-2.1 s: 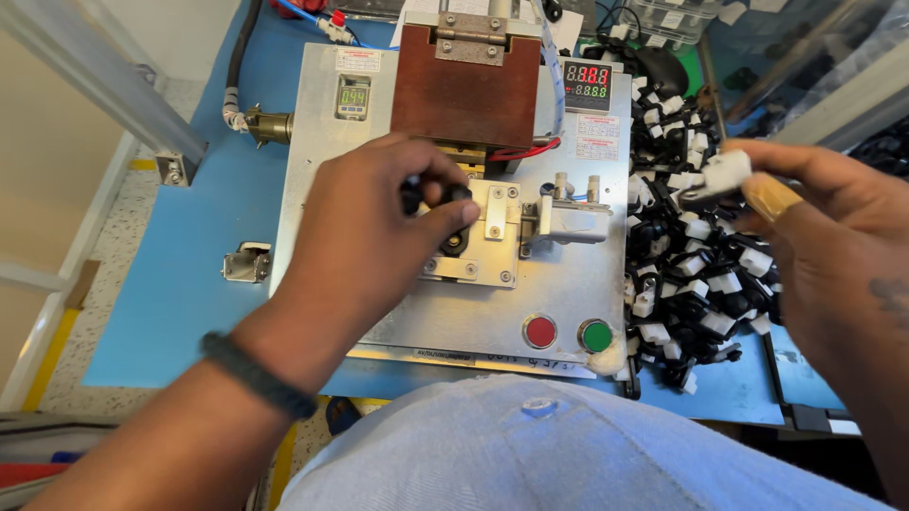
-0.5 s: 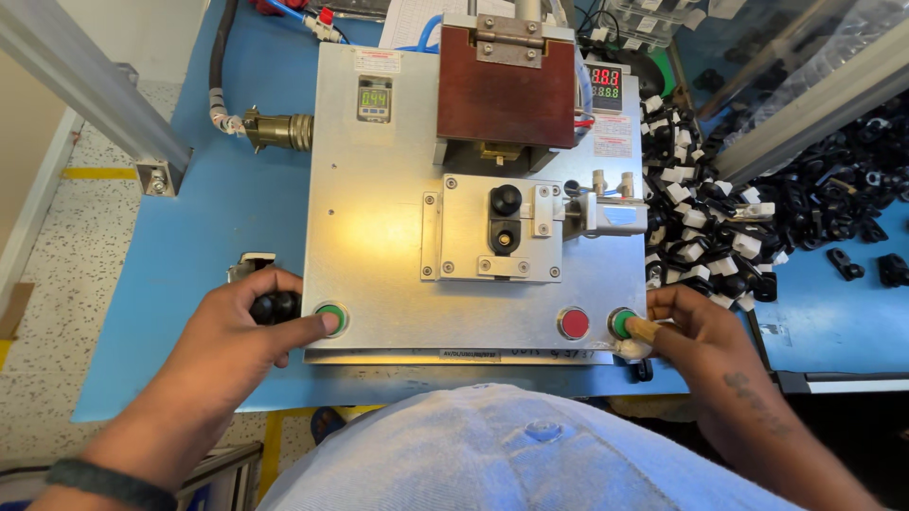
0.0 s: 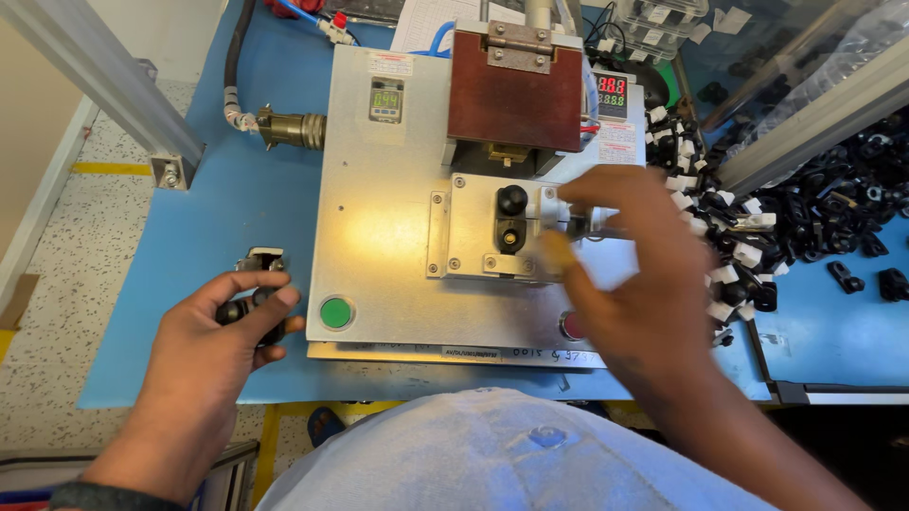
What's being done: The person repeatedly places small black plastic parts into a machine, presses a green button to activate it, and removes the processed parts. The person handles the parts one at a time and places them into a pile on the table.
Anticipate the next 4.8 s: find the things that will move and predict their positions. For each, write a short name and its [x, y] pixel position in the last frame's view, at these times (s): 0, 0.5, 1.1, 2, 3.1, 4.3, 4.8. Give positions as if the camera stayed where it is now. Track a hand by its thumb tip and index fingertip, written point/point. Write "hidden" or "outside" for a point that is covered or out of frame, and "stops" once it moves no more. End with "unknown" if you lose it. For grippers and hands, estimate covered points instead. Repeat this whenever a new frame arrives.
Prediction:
black plastic part with white insert: [232, 312] [233, 314] [254, 311] [271, 297] [431, 194] [218, 297] [259, 280]
black plastic part with white insert: [268, 312] [272, 307] [287, 304] [294, 297] [457, 197] [246, 291] [277, 285]
black plastic part with white insert: [511, 219] [515, 216] [515, 218] [513, 216] [513, 216] [287, 292] [300, 290]
black plastic part with white insert: hidden hidden hidden hidden [676, 183] [525, 211] [526, 216]
left hand: [295, 292]/[296, 288] [300, 299]/[299, 297] [325, 304]/[323, 307] [347, 306]/[334, 306] [489, 218]/[467, 183] [304, 300]/[291, 285] [338, 317]/[306, 292]
right hand: [562, 243]/[579, 200] [510, 223]/[507, 207] [518, 210]/[504, 201] [630, 326]/[629, 320] [676, 207]/[684, 177] [499, 214]/[502, 177] [634, 333]/[636, 320]

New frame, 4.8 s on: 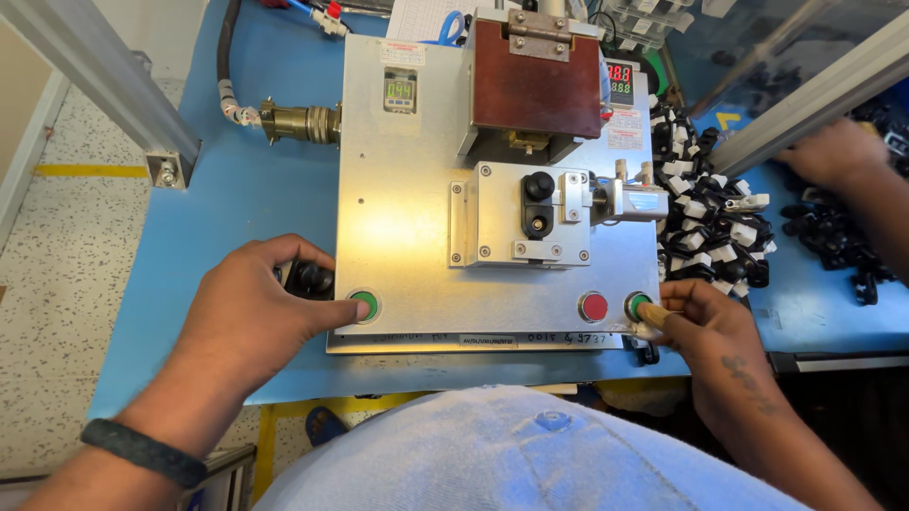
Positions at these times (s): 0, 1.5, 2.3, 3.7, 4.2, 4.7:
black plastic part with white insert: [537, 204] [540, 206] [547, 201] [517, 196] [359, 131] [306, 277]
black plastic part with white insert: hidden hidden hidden [707, 191] [535, 208] [537, 197]
left hand: [370, 307]/[334, 284] outside [376, 297]/[356, 287] [575, 203]/[556, 168] [387, 99]/[355, 88] [347, 275]/[343, 266]
right hand: [647, 313]/[646, 301] [550, 199]/[547, 205] [642, 295]/[646, 276] [744, 200]/[741, 176] [540, 194]/[547, 171] [526, 189]/[528, 159]

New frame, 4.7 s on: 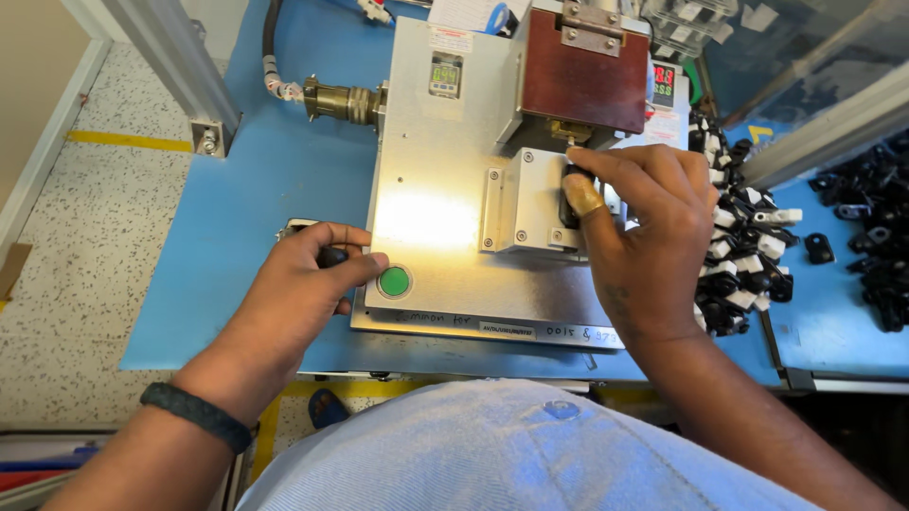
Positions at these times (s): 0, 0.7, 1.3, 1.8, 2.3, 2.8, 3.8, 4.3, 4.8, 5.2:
black plastic part with white insert: [332, 258] [337, 268] [349, 279] [354, 283] [355, 282] [339, 280] [285, 272] [485, 173] [390, 60] [204, 208]
black plastic part with white insert: [572, 196] [561, 197] [570, 198] [575, 196] [578, 196] [575, 200] [575, 200] [574, 196] [469, 76] [259, 201]
black plastic part with white insert: hidden hidden hidden hidden hidden hidden hidden [707, 199] [572, 207] [573, 206]
left hand: [380, 259]/[375, 250] [399, 282]/[390, 281] [404, 304]/[387, 264] [413, 307]/[391, 264] [412, 303]/[400, 266] [398, 285]/[397, 276] [386, 285]/[362, 263] [592, 205]/[573, 163] [496, 49]/[468, 37] [259, 179]/[251, 173]
right hand: [569, 186]/[575, 157] [663, 309]/[658, 302] [556, 202]/[575, 170] [581, 191]/[585, 187] [584, 190]/[585, 183] [667, 304]/[663, 296] [679, 274]/[666, 269] [724, 217]/[734, 187] [603, 196]/[599, 170] [568, 196]/[569, 163]

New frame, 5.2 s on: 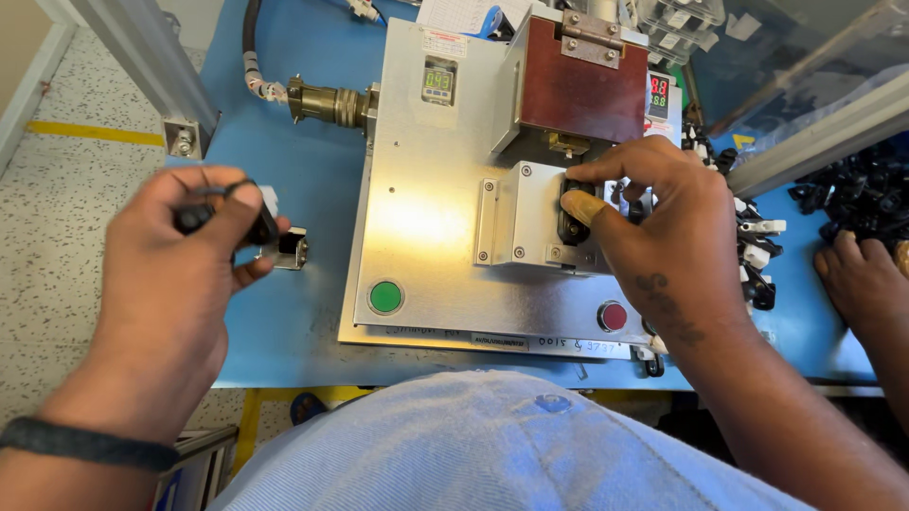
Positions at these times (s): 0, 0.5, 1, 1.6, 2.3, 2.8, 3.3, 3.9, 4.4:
black plastic part with white insert: [193, 217] [309, 282] [328, 280] [252, 366] [274, 326] [320, 294] [325, 281] [323, 280] [535, 210]
black plastic part with white insert: [253, 212] [336, 283] [348, 282] [280, 338] [301, 305] [348, 287] [348, 278] [337, 277] [554, 204]
left hand: [253, 189]/[243, 183] [375, 281]/[362, 272] [400, 296]/[374, 283] [312, 335]/[308, 331] [335, 307]/[329, 299] [385, 299]/[379, 289] [397, 293]/[383, 281] [394, 297]/[361, 281] [596, 220]/[566, 190]
right hand: [572, 203]/[573, 169] [663, 308]/[664, 298] [660, 316]/[662, 310] [570, 207]/[576, 180] [595, 207]/[596, 202] [585, 188]/[586, 191] [664, 313]/[667, 297] [698, 293]/[704, 282] [782, 225]/[783, 204]

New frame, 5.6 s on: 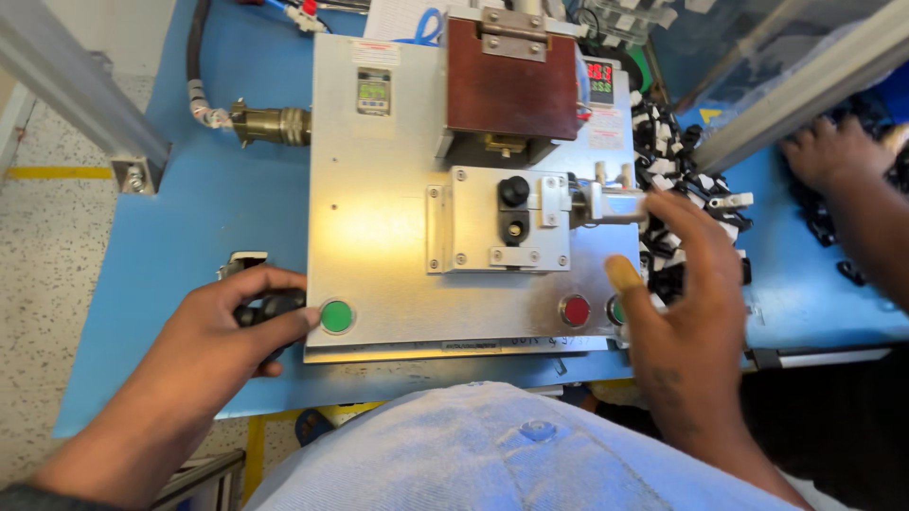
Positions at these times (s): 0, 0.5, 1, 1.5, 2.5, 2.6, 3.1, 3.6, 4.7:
black plastic part with white insert: [247, 315] [257, 311] [193, 339] [187, 328] [256, 308] [254, 306] [264, 318] [253, 325] hidden
black plastic part with white insert: [271, 308] [274, 308] [217, 325] [209, 321] [276, 306] [276, 306] [281, 315] [273, 319] [436, 152]
black plastic part with white insert: [294, 304] [289, 305] [246, 323] [235, 318] [294, 299] [293, 299] [293, 308] [283, 309] hidden
black plastic part with white insert: [513, 210] [513, 210] [508, 208] [506, 210] [511, 217] [511, 217] [511, 217] [511, 217] [472, 159]
left hand: [318, 313]/[312, 301] [336, 323]/[312, 310] [268, 311]/[259, 291] [265, 303]/[263, 300] [342, 313]/[313, 304] [342, 313]/[311, 306] [345, 315]/[316, 315] [333, 327]/[292, 323] [463, 157]/[449, 135]
right hand: [609, 270]/[651, 214] [618, 316]/[621, 315] [532, 227]/[539, 199] [506, 213]/[506, 207] [621, 288]/[639, 272] [615, 305]/[616, 298] [611, 316]/[612, 310] [601, 321]/[595, 300] [543, 206]/[539, 179]

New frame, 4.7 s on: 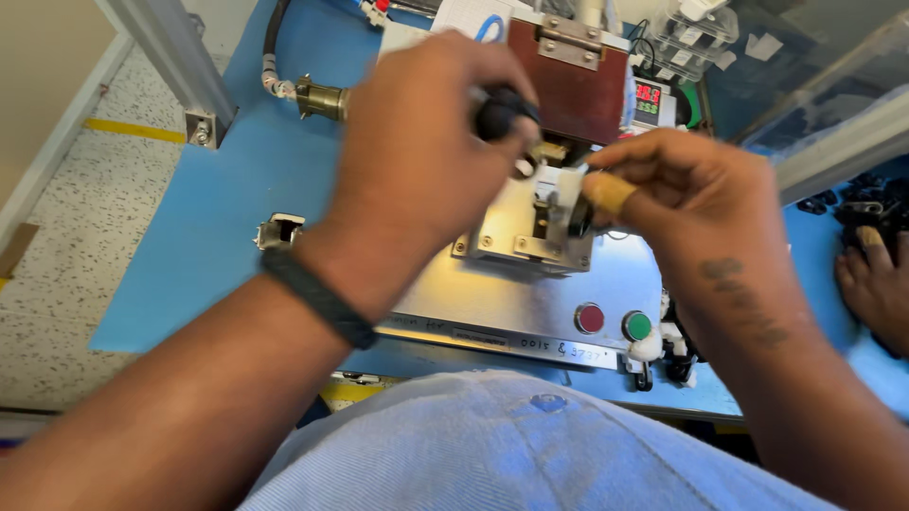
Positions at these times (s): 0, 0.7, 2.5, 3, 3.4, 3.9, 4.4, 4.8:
black plastic part with white insert: [490, 121] [290, 251] hidden hidden hidden hidden hidden hidden
black plastic part with white insert: [523, 135] [321, 258] hidden hidden hidden hidden hidden hidden
black plastic part with white insert: [577, 203] [540, 200] [545, 214] [544, 203] stops
left hand: [514, 130]/[505, 105] [351, 272]/[318, 255] unknown
right hand: [585, 191]/[585, 166] [574, 215]/[591, 163] [566, 221]/[550, 209] [650, 266]/[669, 240] [642, 333]/[641, 326] [634, 316]/[640, 315] stops

